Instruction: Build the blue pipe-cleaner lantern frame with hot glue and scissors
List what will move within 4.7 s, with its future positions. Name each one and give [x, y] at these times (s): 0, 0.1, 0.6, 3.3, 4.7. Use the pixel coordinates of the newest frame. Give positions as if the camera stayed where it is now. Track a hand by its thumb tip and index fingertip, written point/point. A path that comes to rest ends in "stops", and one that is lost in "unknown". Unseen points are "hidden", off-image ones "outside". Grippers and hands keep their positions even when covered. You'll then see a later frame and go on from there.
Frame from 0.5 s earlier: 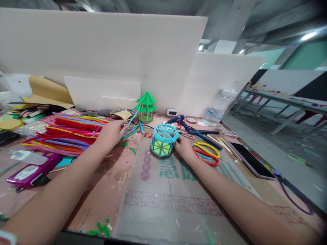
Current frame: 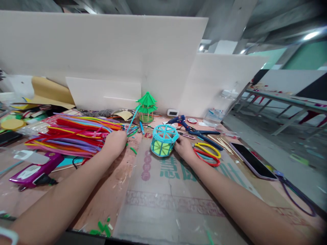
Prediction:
blue and green lantern frame: [164, 140] [164, 140] [163, 140] [149, 136] [160, 138]
left hand: [125, 138]/[123, 140] [126, 137]/[125, 140] [133, 131]/[130, 132] unknown
right hand: [172, 140]/[167, 138] [172, 140]/[167, 138] [171, 140]/[166, 139] [160, 140]/[160, 142] [169, 143]/[164, 142]

